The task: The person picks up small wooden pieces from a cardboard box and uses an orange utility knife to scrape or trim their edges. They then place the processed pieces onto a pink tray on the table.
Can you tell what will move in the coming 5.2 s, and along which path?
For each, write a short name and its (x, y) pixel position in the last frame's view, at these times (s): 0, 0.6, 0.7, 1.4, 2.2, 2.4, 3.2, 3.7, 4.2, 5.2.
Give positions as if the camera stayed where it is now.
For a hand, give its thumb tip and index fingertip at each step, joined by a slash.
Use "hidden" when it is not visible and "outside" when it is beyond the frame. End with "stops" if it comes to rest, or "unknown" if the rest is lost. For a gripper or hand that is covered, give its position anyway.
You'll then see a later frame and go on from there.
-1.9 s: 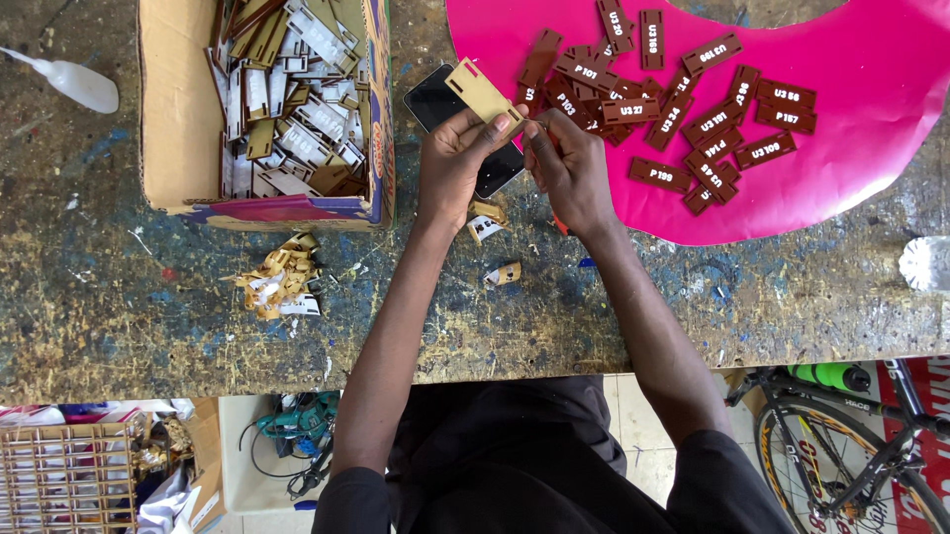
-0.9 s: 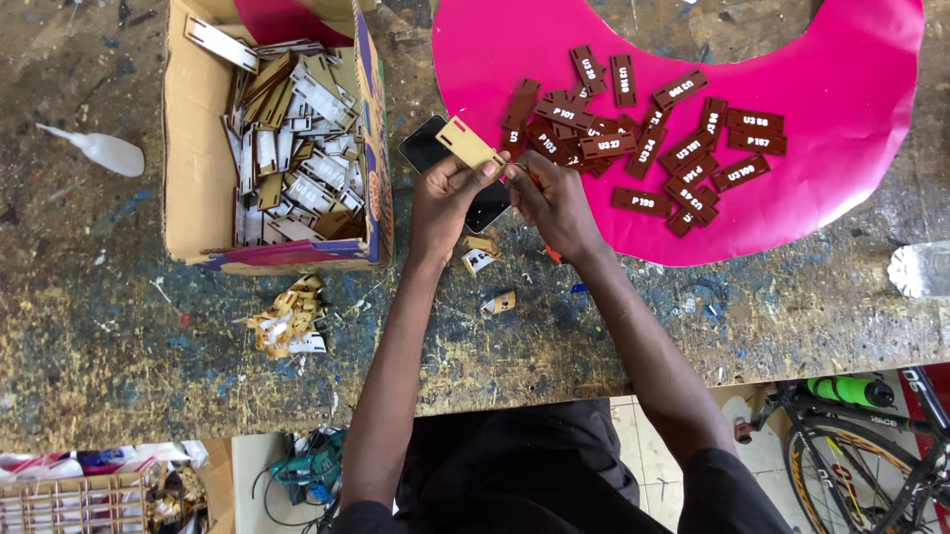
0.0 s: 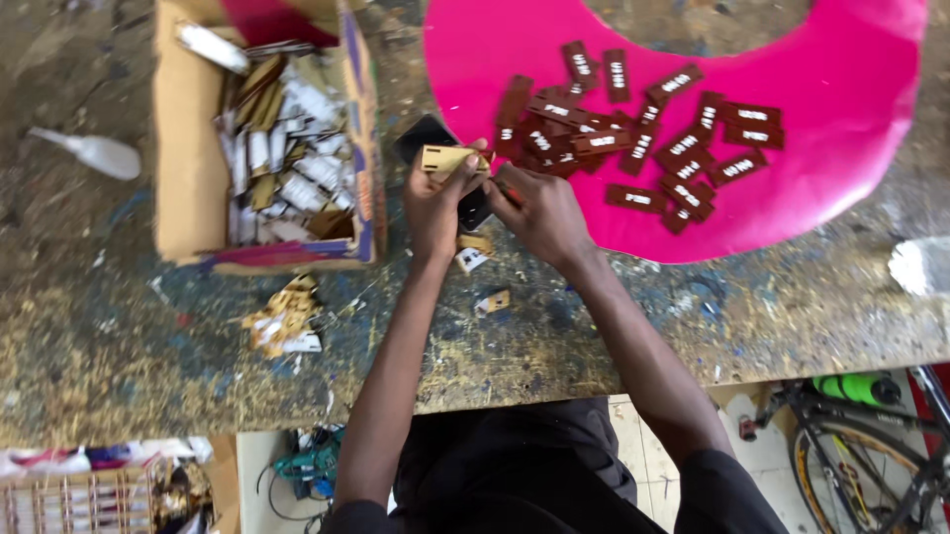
orange utility knife: (514, 196) (530, 181) (528, 183) (520, 246) (567, 247) (496, 248) (546, 267) (572, 215) (599, 200) (580, 220)
brown tag U3 54: (453, 160) (478, 160) (476, 162) (468, 182) (422, 159) (442, 170) (458, 176) (526, 159) (591, 158) (591, 158)
tan backing paper: hidden hidden hidden (484, 193) (533, 193) (472, 253) (467, 270) (469, 263) (471, 267) hidden
left hand: (477, 157)/(461, 141) (488, 160)/(493, 139) (485, 159)/(494, 142) (451, 160)/(479, 173) (404, 138)/(425, 117) (439, 154)/(434, 116) (461, 156)/(468, 135) (470, 162)/(479, 158) (512, 305)/(494, 268) (334, 306)/(341, 295)
right hand: (487, 189)/(497, 191) (500, 179)/(505, 172) (499, 182)/(501, 183) (496, 192)/(495, 199) (548, 224)/(522, 200) (484, 264)/(484, 254) (479, 275)/(473, 266) (545, 152)/(546, 153) (609, 109)/(622, 115) (563, 156)/(559, 157)

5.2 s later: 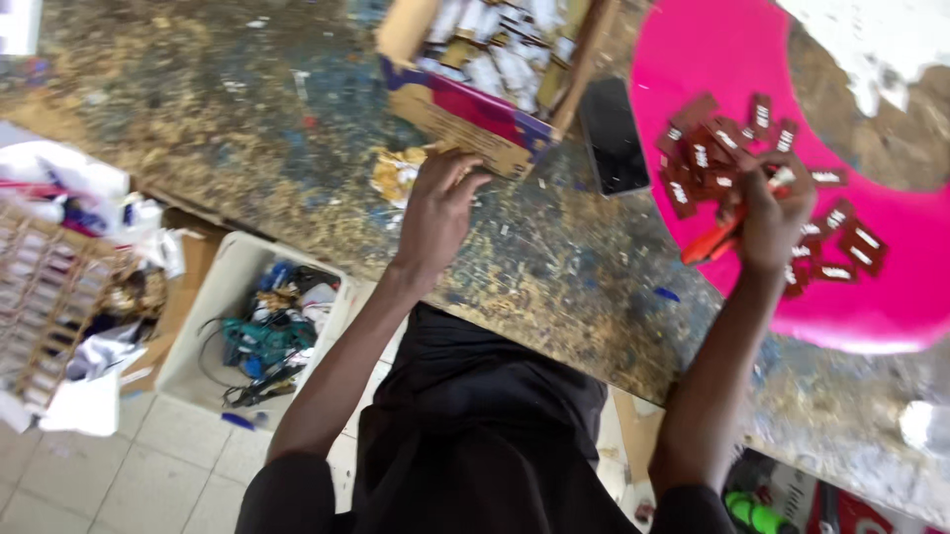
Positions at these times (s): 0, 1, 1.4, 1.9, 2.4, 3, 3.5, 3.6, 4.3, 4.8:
orange utility knife: (723, 233) (664, 243) (666, 240) (666, 239) (673, 232) (706, 229) (694, 231) stops
handful of paper-covered tags: hidden hidden hidden hidden (564, 57) (572, 232) (571, 233) (573, 237) (579, 240) (554, 221)
left hand: (470, 185)/(487, 178) (506, 19)/(498, 1) (519, 23)/outside outside (575, 45)/(581, 49) (542, 239)/(600, 209) (556, 257)/(581, 214) (569, 250)/(585, 214) (587, 207)/(597, 177) (595, 261)/(597, 242)
right hand: (745, 171)/(746, 169) (706, 178)/(692, 184) (710, 176)/(699, 183) (709, 177)/(698, 182) (718, 170)/(707, 177) (757, 168)/(743, 171) (741, 171)/(726, 173) (736, 173)/(723, 176) stops

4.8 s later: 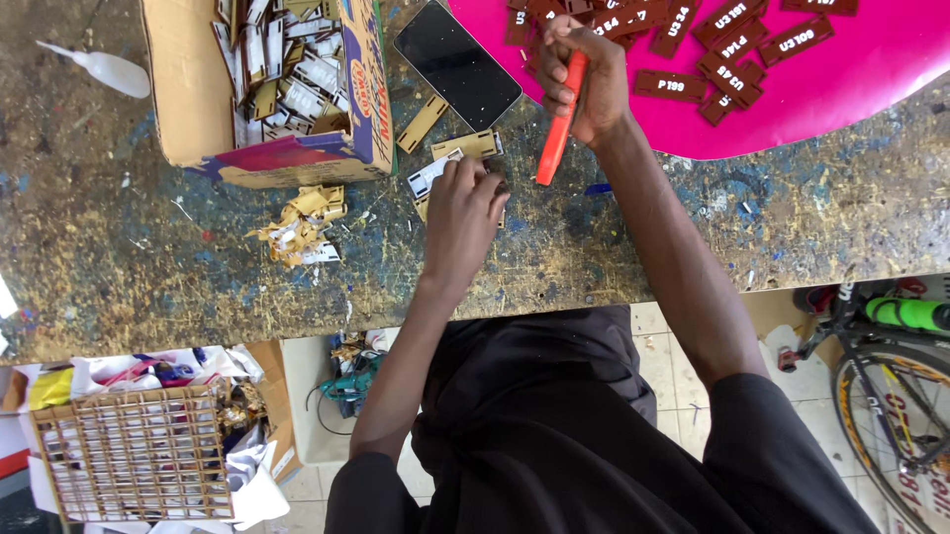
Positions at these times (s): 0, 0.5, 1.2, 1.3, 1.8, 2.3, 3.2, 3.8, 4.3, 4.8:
orange utility knife: (561, 119) (581, 103) (565, 121) (563, 122) (548, 131) (551, 129) (540, 111) (530, 114) (528, 130) (527, 140)
left hand: (507, 199)/(498, 179) (458, 187)/(463, 167) (382, 223)/(385, 216) (338, 227)/(336, 217) (333, 221)/(339, 221) (492, 161)/(480, 132) (461, 20)/outside (481, 29)/(499, 3) (476, 42)/(489, 30) (481, 44)/(490, 23)
right hand: (557, 33)/(553, 42) (591, 13)/(595, 42) (567, 35)/(558, 42) (562, 35)/(560, 51) (542, 45)/(533, 56) (544, 41)/(534, 44) (541, 38)/(525, 56) (514, 43)/(527, 79) (505, 57)/(500, 87) (507, 57)/(502, 87)

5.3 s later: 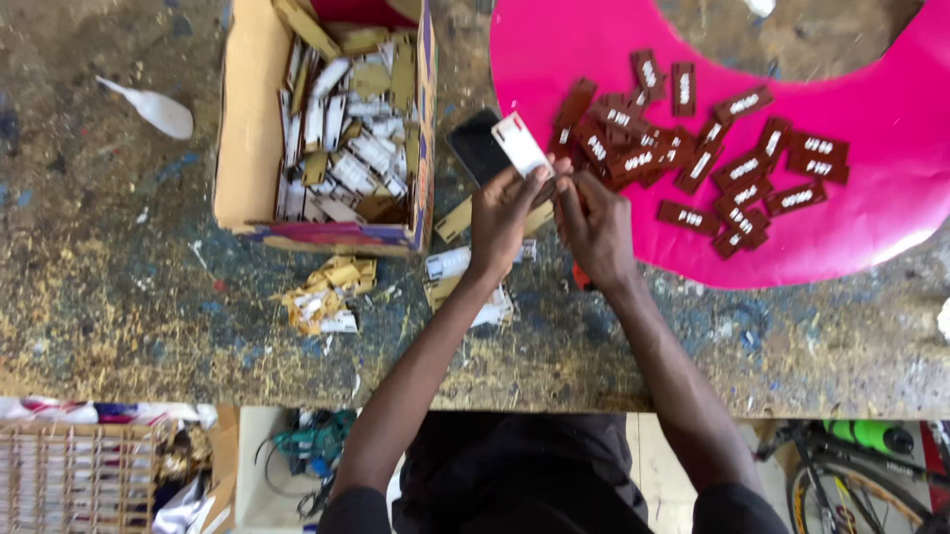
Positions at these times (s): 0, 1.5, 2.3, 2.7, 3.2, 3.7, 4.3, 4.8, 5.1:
orange utility knife: (576, 261) (574, 260) (570, 243) (576, 262) (577, 263) (581, 261) (586, 262) (589, 246) (595, 246)
brown tag P 131: (522, 147) (521, 155) (520, 149) (524, 151) (526, 154) (526, 148) (527, 147) (526, 160) (534, 169)
left hand: (550, 168)/(553, 150) (549, 173)/(556, 154) (546, 171)/(555, 153) (551, 172)/(556, 153) (551, 173)/(556, 154) (545, 167)/(557, 152) (548, 170)/(558, 152) (547, 174)/(532, 144) (549, 181)/(527, 155)
right hand: (565, 180)/(557, 208) (562, 181)/(555, 208) (565, 178)/(554, 203) (561, 181)/(553, 207) (564, 183)/(556, 207) (567, 178)/(557, 202) (569, 179)/(560, 204) (555, 184)/(558, 196) (568, 185)/(582, 217)

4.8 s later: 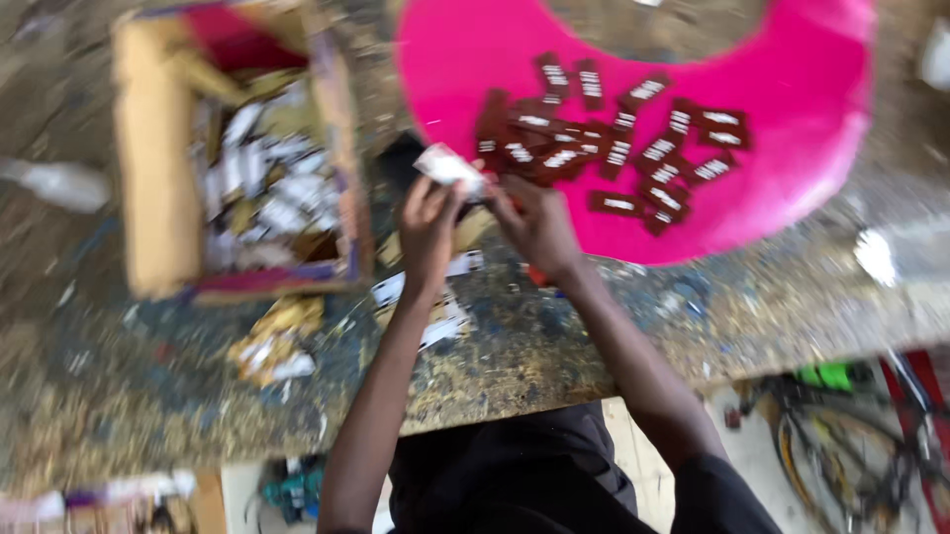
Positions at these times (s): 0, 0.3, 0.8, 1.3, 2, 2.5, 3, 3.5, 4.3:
orange utility knife: (527, 245) (532, 243) (529, 240) (523, 246) (521, 252) (509, 275) (517, 303) (510, 307) (493, 246)
brown tag P 131: (451, 171) (459, 178) (453, 184) (467, 187) (478, 197) (467, 179) (430, 173) (434, 183) (470, 176)
white backing paper: hidden hidden hidden hidden (483, 197) (485, 249) (454, 305) (455, 304) (470, 299)
left hand: (473, 181)/(456, 154) (475, 189)/(450, 166) (469, 187)/(446, 170) (480, 190)/(480, 162) (457, 187)/(509, 171) (436, 180)/(475, 153) (393, 180)/(434, 145) (403, 178)/(445, 158) (447, 186)/(478, 158)
right hand: (483, 190)/(488, 201) (495, 189)/(514, 217) (476, 202)/(495, 197) (484, 207)/(489, 218) (492, 203)/(498, 219) (476, 246)/(493, 257) (457, 314)/(454, 304) (447, 328)/(452, 314) (480, 195)/(468, 210)

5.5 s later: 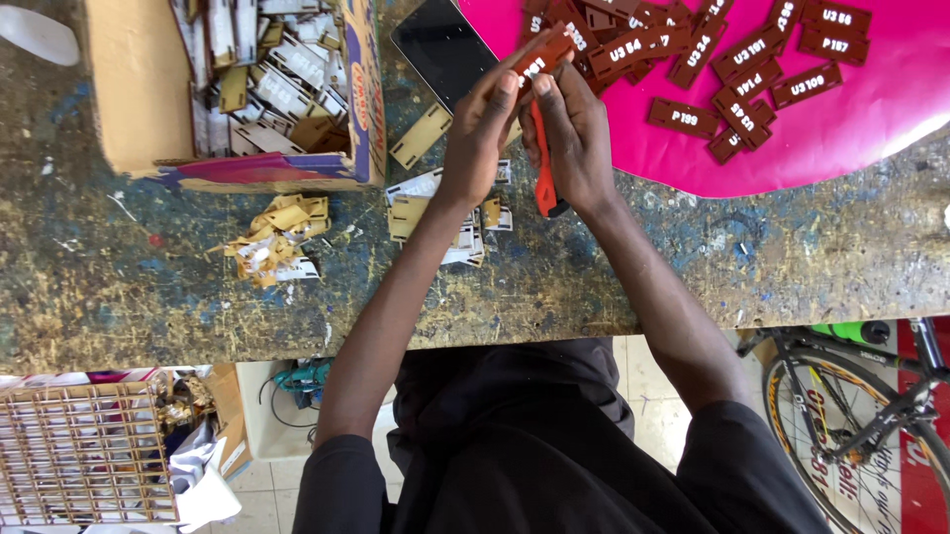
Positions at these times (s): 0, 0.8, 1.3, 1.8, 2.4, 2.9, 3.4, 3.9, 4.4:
orange utility knife: (543, 157) (545, 159) (541, 156) (577, 119) (584, 122) (565, 139) (555, 153) (560, 153) (560, 159)
brown tag P 131: (539, 61) (541, 64) (526, 61) (545, 57) (532, 61) (510, 55) (523, 59) (533, 64) (531, 65)
left hand: (514, 83)/(541, 42) (514, 88)/(541, 52) (499, 82)/(529, 35) (523, 101)/(542, 36) (502, 80)/(523, 28) (476, 74)/(508, 23) (488, 74)/(518, 37) (502, 76)/(528, 41) (502, 80)/(526, 46)
right hand: (538, 84)/(532, 111) (543, 81)/(534, 109) (542, 79)/(529, 107) (542, 86)/(546, 76) (556, 74)/(561, 79) (519, 112)/(527, 116) (537, 80)/(535, 104) stops

